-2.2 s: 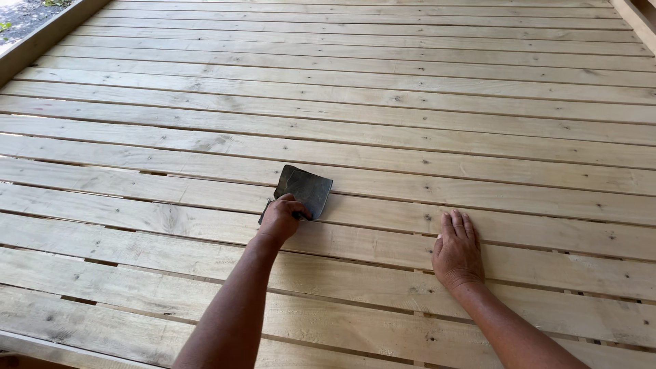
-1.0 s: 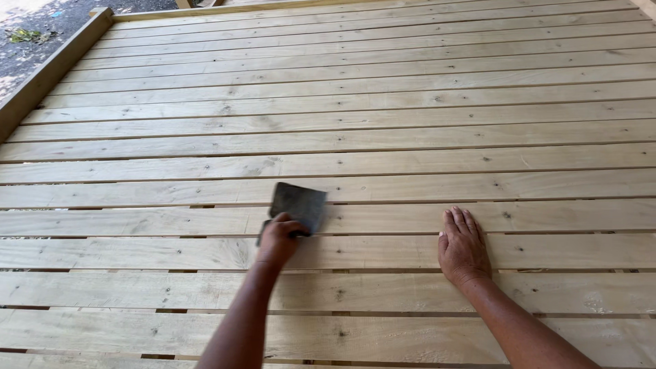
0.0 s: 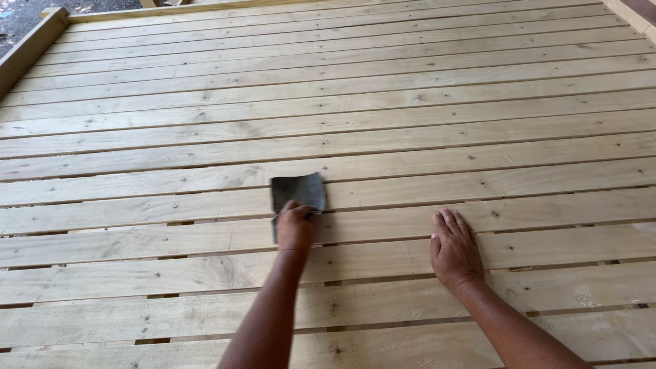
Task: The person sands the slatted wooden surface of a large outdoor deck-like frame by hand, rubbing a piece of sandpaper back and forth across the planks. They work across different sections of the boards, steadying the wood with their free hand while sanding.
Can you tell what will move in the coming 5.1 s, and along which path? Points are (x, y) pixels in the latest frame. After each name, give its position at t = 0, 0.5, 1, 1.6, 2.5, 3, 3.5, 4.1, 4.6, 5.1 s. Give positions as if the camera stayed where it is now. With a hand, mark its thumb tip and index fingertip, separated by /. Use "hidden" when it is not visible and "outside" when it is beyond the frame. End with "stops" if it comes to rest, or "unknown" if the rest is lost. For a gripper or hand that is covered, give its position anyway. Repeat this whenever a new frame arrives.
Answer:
dark gray sandpaper sheet: (296, 200) (337, 192) (311, 190) (440, 179) (470, 180) (395, 191) (359, 224) (347, 254) (305, 271) (295, 286)
left hand: (309, 216)/(312, 208) (346, 209)/(355, 203) (323, 209)/(327, 202) (448, 199)/(457, 193) (497, 196)/(494, 177) (422, 200)/(418, 177) (388, 226)/(383, 209) (376, 264)/(374, 234) (343, 276)/(338, 252) (322, 297)/(322, 268)
right hand: (435, 234)/(439, 212) (434, 234)/(440, 210) (435, 235)/(440, 211) (474, 236)/(469, 208) (545, 214)/(544, 189) (542, 212)/(544, 191) (540, 213)/(540, 191) (526, 233)/(524, 209) (494, 257)/(492, 230) (468, 275)/(463, 248)

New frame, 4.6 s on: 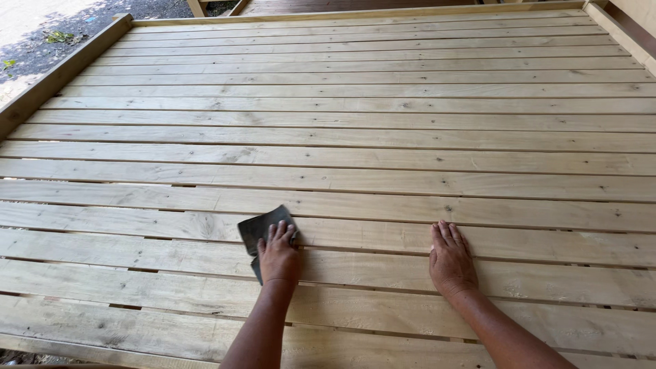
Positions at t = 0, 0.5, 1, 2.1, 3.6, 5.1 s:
dark gray sandpaper sheet: (266, 235) (255, 245) (242, 240) (349, 227) (317, 224) (310, 223)
left hand: (298, 244)/(299, 224) (276, 258)/(281, 235) (260, 256)/(268, 236) (344, 256)/(358, 252) (311, 248)/(326, 248) (308, 252)/(311, 245)
right hand: (435, 246)/(438, 223) (405, 257)/(406, 234) (402, 259)/(405, 235) (398, 253)/(403, 231) stops

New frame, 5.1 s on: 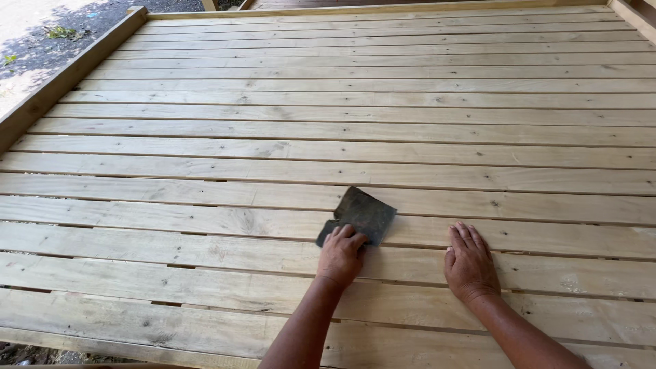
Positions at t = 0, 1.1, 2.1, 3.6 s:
dark gray sandpaper sheet: (360, 217) (233, 214) (205, 212) (229, 212)
left hand: (359, 247)/(361, 240) (236, 234)/(236, 229) (207, 235)/(209, 229) (233, 235)/(232, 231)
right hand: (451, 248)/(455, 225) (342, 242)/(347, 219) stops

